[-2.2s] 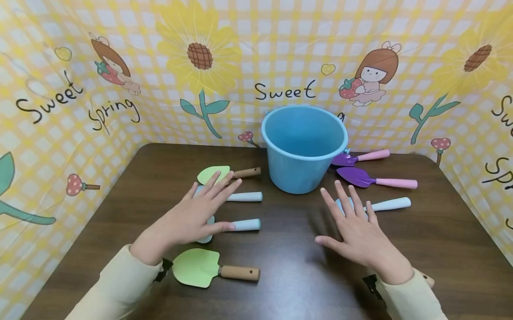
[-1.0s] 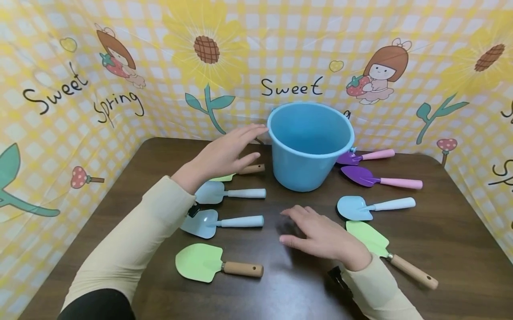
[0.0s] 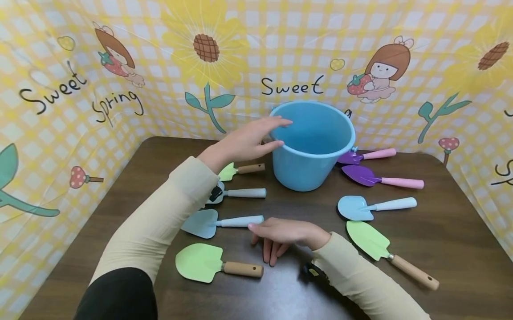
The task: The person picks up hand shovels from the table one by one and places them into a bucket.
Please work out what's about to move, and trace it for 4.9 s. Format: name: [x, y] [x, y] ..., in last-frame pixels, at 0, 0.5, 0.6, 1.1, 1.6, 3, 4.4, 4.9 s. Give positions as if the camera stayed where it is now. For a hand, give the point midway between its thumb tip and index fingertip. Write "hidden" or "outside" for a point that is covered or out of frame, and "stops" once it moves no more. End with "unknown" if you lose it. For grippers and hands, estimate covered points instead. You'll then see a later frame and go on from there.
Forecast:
green shovel with wooden handle: [218, 266] [218, 266] [218, 266] [218, 266] [218, 266] [219, 263] [258, 240] [273, 225]
right hand: [242, 234] [237, 238] [236, 240] [233, 259] [232, 267] [233, 260] [270, 244] [284, 231]

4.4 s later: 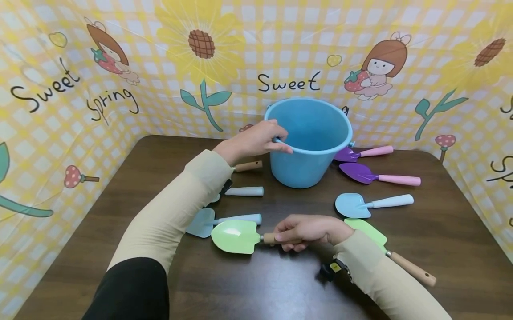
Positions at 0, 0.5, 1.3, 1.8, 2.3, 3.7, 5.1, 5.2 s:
green shovel with wooden handle: [256, 238] [271, 223] [293, 202] [302, 163] [304, 121] [303, 107] [301, 126] [299, 126]
right hand: [268, 242] [282, 229] [303, 211] [311, 176] [316, 134] [305, 111] [300, 121] [298, 120]

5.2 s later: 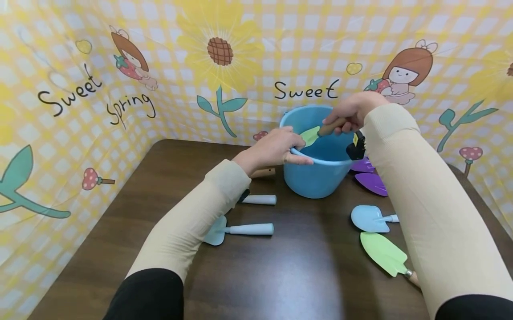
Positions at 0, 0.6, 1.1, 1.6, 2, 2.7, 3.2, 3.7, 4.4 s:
green shovel with wooden handle: [317, 134] [313, 141] [313, 147] [316, 147] [319, 149] [322, 159] stops
right hand: [315, 128] [308, 131] [309, 137] [317, 135] [319, 130] [320, 117] [323, 104] [325, 107] [324, 144]

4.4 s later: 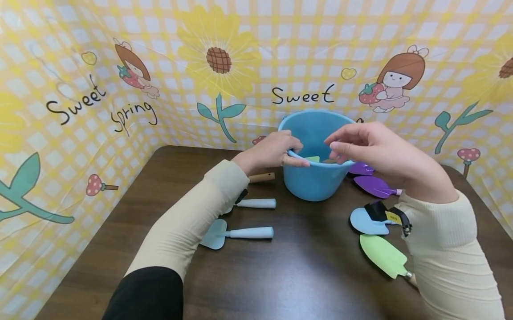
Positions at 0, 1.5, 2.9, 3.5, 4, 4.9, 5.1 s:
right hand: [319, 147] [268, 211] [251, 229] [249, 234] [244, 232] stops

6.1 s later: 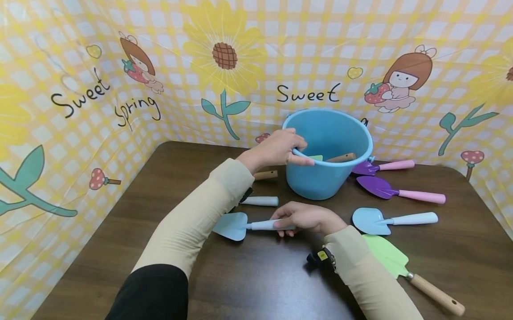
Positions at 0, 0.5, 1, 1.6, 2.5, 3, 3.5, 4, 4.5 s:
light blue pointed shovel: [250, 226] [267, 222] [280, 222] [296, 212] [319, 179] [336, 143] [335, 125] stops
right hand: [264, 226] [281, 222] [294, 221] [313, 215] [340, 188] [360, 156] [358, 135] [351, 128] [344, 124]

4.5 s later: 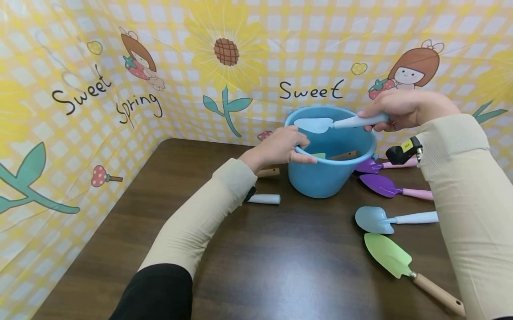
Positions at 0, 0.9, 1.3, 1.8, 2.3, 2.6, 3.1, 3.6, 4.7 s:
light blue pointed shovel: [335, 124] [324, 137] [320, 141] [320, 146] [322, 146] [322, 147] [322, 148] [324, 150] [327, 157]
right hand: [347, 121] [326, 123] [322, 125] [319, 129] [322, 129] [327, 128] [333, 120] [341, 117] [343, 102]

